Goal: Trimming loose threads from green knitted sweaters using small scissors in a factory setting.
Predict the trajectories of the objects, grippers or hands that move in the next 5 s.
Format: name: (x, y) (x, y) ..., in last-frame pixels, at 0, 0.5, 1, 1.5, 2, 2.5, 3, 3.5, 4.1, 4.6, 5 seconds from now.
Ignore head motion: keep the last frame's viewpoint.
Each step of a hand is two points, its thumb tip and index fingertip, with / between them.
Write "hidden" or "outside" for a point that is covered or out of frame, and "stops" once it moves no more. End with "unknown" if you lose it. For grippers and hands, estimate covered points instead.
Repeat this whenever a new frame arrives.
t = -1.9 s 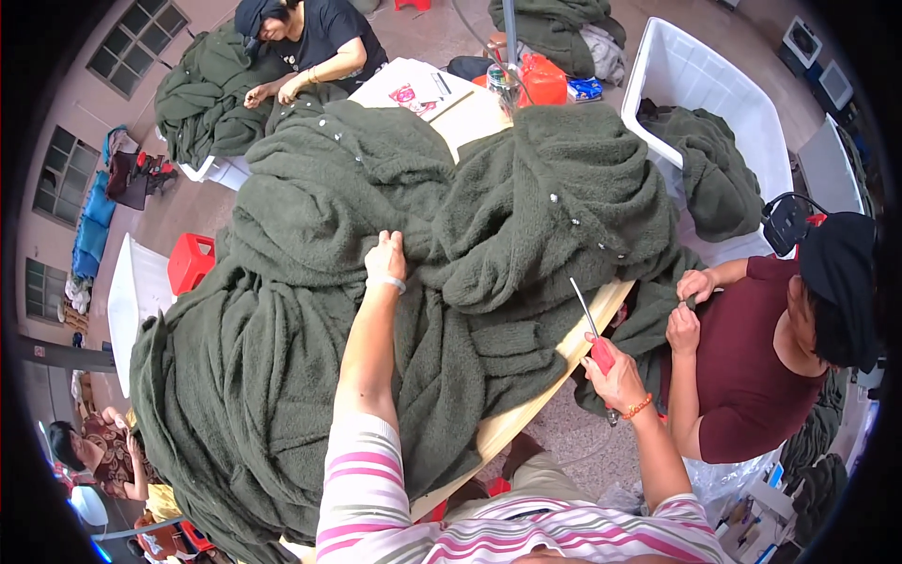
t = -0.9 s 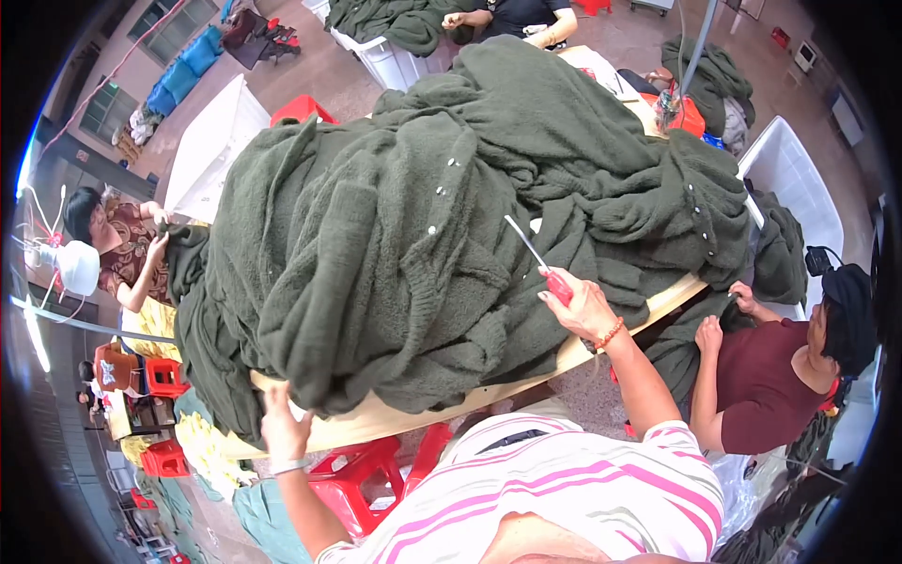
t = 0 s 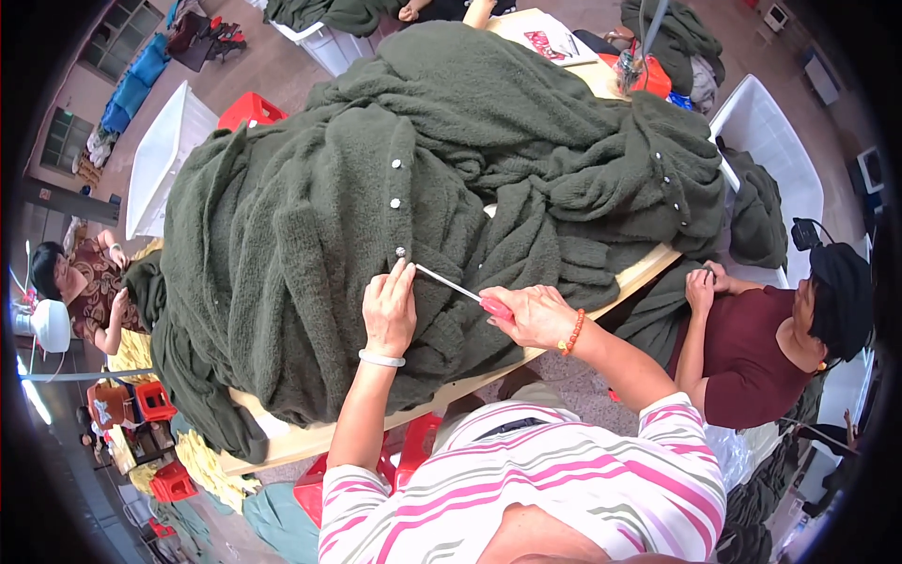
red-handled corded tool with metal tip: (489, 303) (506, 295) (494, 302) (513, 295) (500, 279) (494, 270) (512, 261) (492, 251) (489, 258) (500, 274) (518, 270)
green knitted sweater with buttons: (369, 233) (370, 236) (377, 236) (380, 229) (375, 218) (379, 214) (377, 220) (379, 214) (378, 211) (373, 214) (385, 216)
left hand: (410, 284)/(410, 266) (418, 261)/(411, 254) (415, 260)/(404, 263) (440, 240)/(442, 220) (420, 226)/(415, 225) (424, 223)/(422, 216) (419, 206)/(420, 201) (417, 218)/(417, 206) (407, 207)/(411, 185) (409, 209)/(413, 189) (446, 255)/(436, 234)
right hand: (494, 319)/(489, 293) (510, 311)/(506, 289) (502, 318)/(507, 307) (517, 311)/(522, 299) (507, 296)/(513, 290) (503, 286)/(509, 279) (515, 276)/(520, 269) (500, 270)/(507, 266) (499, 273)/(505, 268) (509, 289)/(516, 283) (522, 285)/(529, 278)

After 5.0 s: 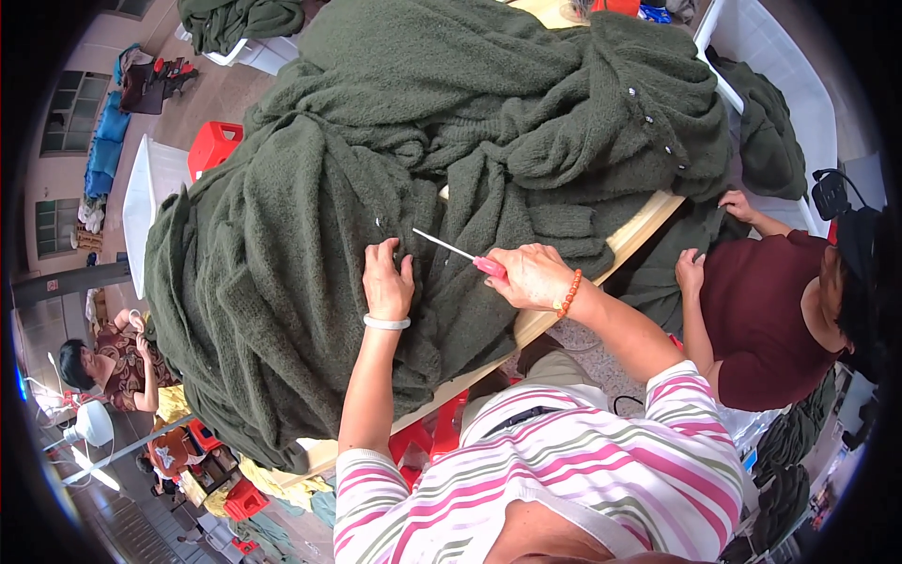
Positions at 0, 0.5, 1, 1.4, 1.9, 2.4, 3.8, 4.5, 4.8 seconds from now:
red-handled corded tool with metal tip: (485, 264) (486, 284) (491, 310) (517, 279) (419, 301) (367, 350) (507, 363) (505, 428) (493, 430)
green knitted sweater with buttons: (338, 233) (344, 236) (333, 239) (289, 307) (289, 340) (313, 327) (333, 305) (339, 318) (328, 315)
left hand: (411, 256)/(394, 237) (405, 253)/(401, 250) (404, 250)/(400, 251) (368, 336)/(365, 326) (374, 398)/(367, 395) (310, 397)/(292, 394) (423, 410)/(414, 401) (428, 387)/(424, 377) (426, 385)/(422, 379)
right hand: (491, 281)/(500, 270) (497, 301)/(504, 287) (507, 324)/(511, 309) (511, 300)/(511, 283) (417, 319)/(412, 305) (369, 364)/(364, 347) (497, 377)/(496, 356) (503, 439)/(506, 422) (495, 443)/(506, 429)

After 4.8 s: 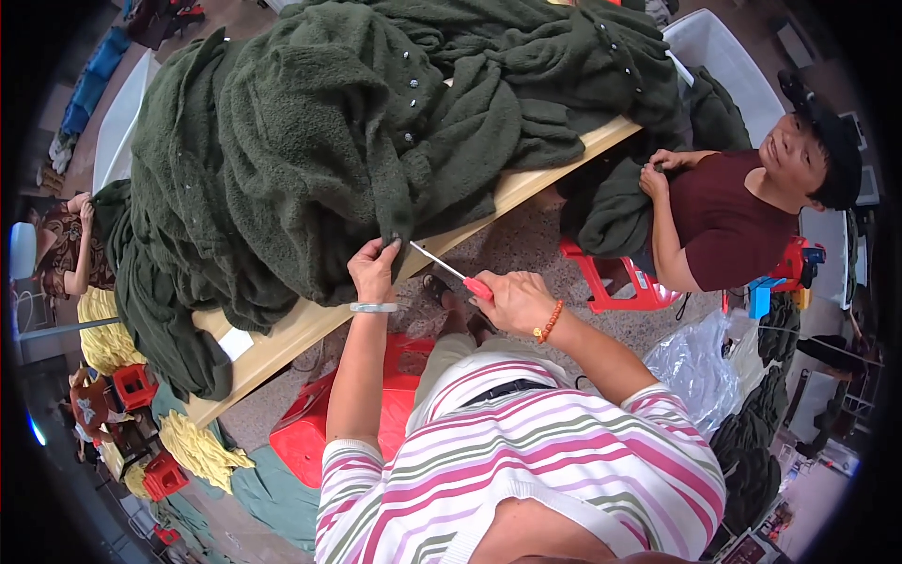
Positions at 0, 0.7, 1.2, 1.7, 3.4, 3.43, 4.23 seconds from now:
red-handled corded tool with metal tip: (474, 285) (462, 278) (459, 282) (478, 284) (464, 312) (463, 317) (465, 320)
left hand: (398, 242)/(394, 236) (396, 242)/(392, 233) (395, 244)/(392, 234) (391, 281)/(383, 268) (370, 266)/(374, 261) (370, 266)/(374, 262) (363, 258)/(365, 250)
right hand: (475, 300)/(486, 288) (471, 296)/(478, 286) (467, 301)/(475, 292) (484, 302)/(490, 292) (476, 327)/(481, 316) (476, 330)/(481, 318) (478, 341)/(481, 325)

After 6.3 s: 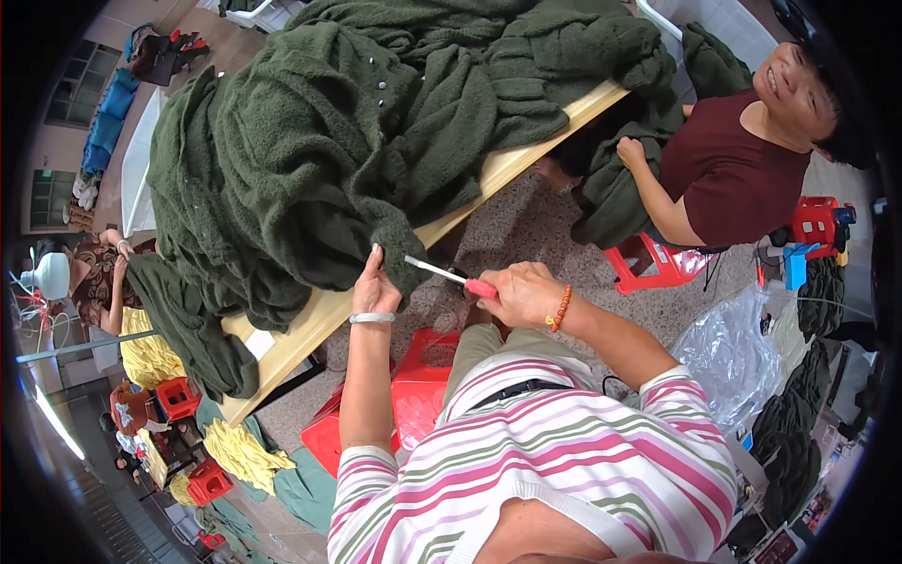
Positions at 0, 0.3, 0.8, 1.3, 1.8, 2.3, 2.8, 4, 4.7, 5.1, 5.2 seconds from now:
red-handled corded tool with metal tip: (475, 286) (478, 292) (474, 289) (446, 246) (494, 180) (536, 126) (568, 84) (513, 106) (495, 95) (480, 68) (465, 63)
green knitted sweater with buttons: (313, 152) (317, 146) (317, 153) (314, 133) (409, 76) outside (566, 14) stops
green knitted sweater with buttons: (416, 17) (416, 17) (416, 17) (416, 17) (416, 17) (416, 17) (416, 17) (304, 83) (292, 71) (278, 65) (267, 71)
left hand: (376, 245)/(385, 235) (378, 246)/(386, 235) (369, 244)/(381, 230) (288, 221)/(282, 212) (433, 150)/(413, 118) outside (474, 52)/(475, 16) (225, 158)/(217, 144) (305, 154)/(283, 113) (254, 124)/(250, 104) (189, 150)/(171, 137)
right hand: (487, 302)/(493, 292) (490, 308)/(497, 299) (485, 301)/(492, 291) (458, 261)/(462, 249) (532, 145)/(519, 124) outside (553, 83)/(556, 82) (494, 112)/(510, 121) (489, 102)/(494, 112) (464, 77)/(478, 92) (450, 75)/(460, 89)

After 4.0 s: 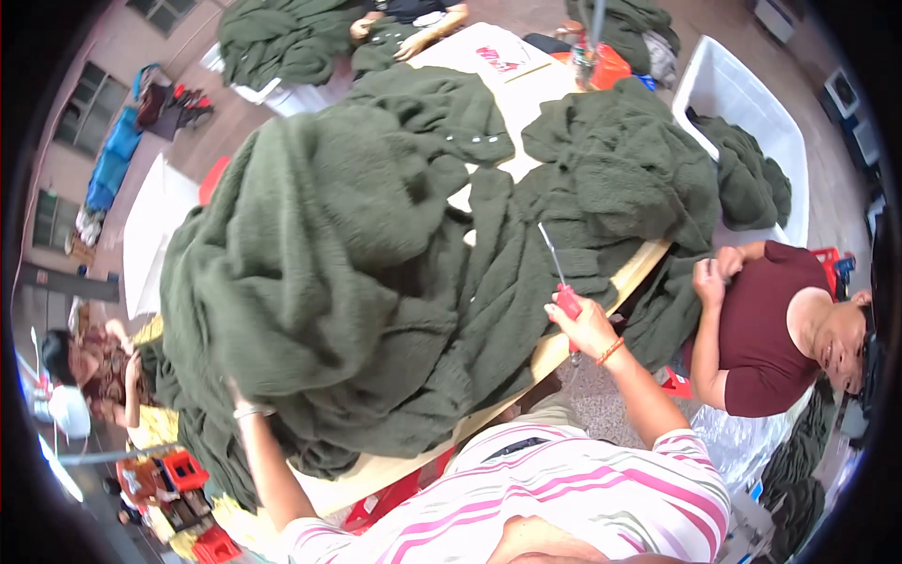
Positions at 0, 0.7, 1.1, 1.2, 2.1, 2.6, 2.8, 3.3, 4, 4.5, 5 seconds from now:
red-handled corded tool with metal tip: (565, 296) (548, 287) (542, 271) (526, 264) (393, 255) (356, 0) (382, 91) (359, 258) (367, 355) (342, 390) (319, 395)
green knitted sweater with buttons: (324, 233) (316, 251) (300, 256) (284, 274) (300, 291) (262, 276) (261, 266) (263, 278) (247, 305) (254, 305) (257, 296)
left hand: (253, 343)/(239, 320) (355, 369)/(326, 332) (296, 351)/(284, 327) (221, 376)/(193, 360) (272, 422)/(258, 422) (153, 368)/(156, 353) (179, 373)/(175, 366) (242, 357)/(246, 339) (233, 400)/(239, 388) (229, 381)/(230, 376) (244, 383)/(244, 372)
right hand: (548, 308)/(560, 310) (543, 296)/(546, 302) (524, 280)/(536, 295) (509, 278)/(518, 292) (391, 307)/(405, 283) (345, 57)/(371, 59) (384, 113)/(408, 100) (370, 285)/(366, 263) (379, 369)/(363, 353) (360, 399)/(332, 387) (337, 412)/(320, 390)

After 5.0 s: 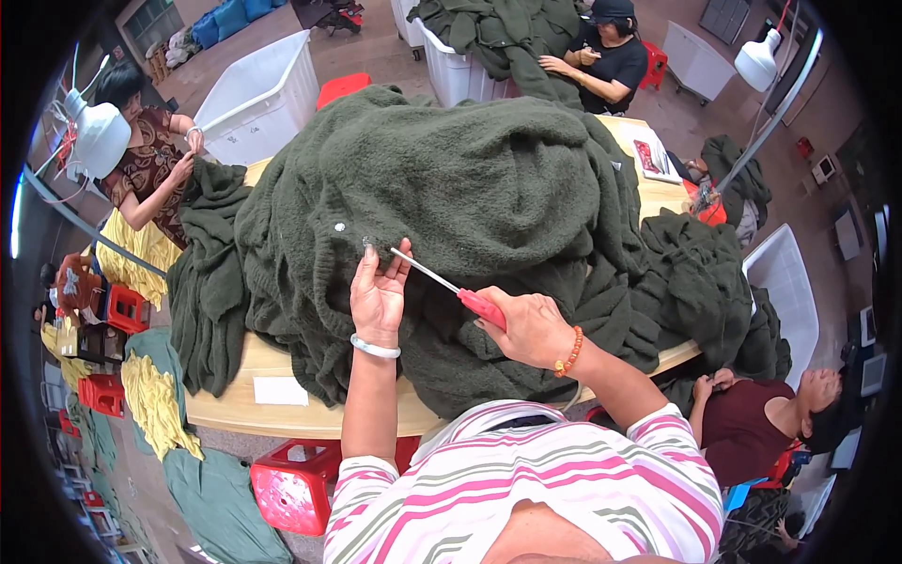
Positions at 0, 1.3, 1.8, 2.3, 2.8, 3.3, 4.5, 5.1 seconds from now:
red-handled corded tool with metal tip: (475, 302) (494, 306) (484, 303) (530, 320) (522, 321) (544, 293) (531, 279) (409, 182)
green knitted sweater with buttons: (444, 190) (446, 189) (453, 190) (457, 193) (462, 191) (451, 204) (477, 198) (435, 204)
left hand: (365, 251)/(376, 242) (385, 262)/(392, 259) (386, 266)/(395, 262) (426, 268)/(438, 266) (426, 273)/(434, 276) (447, 329)/(438, 314) (414, 275)/(388, 255) (238, 301)/(236, 296)
right hand: (483, 325)/(480, 299) (504, 326)/(501, 303) (497, 325)/(493, 303) (538, 339)/(537, 318) (535, 341)/(534, 321) (542, 312)/(535, 292) (534, 300)/(523, 274) (404, 209)/(406, 188)

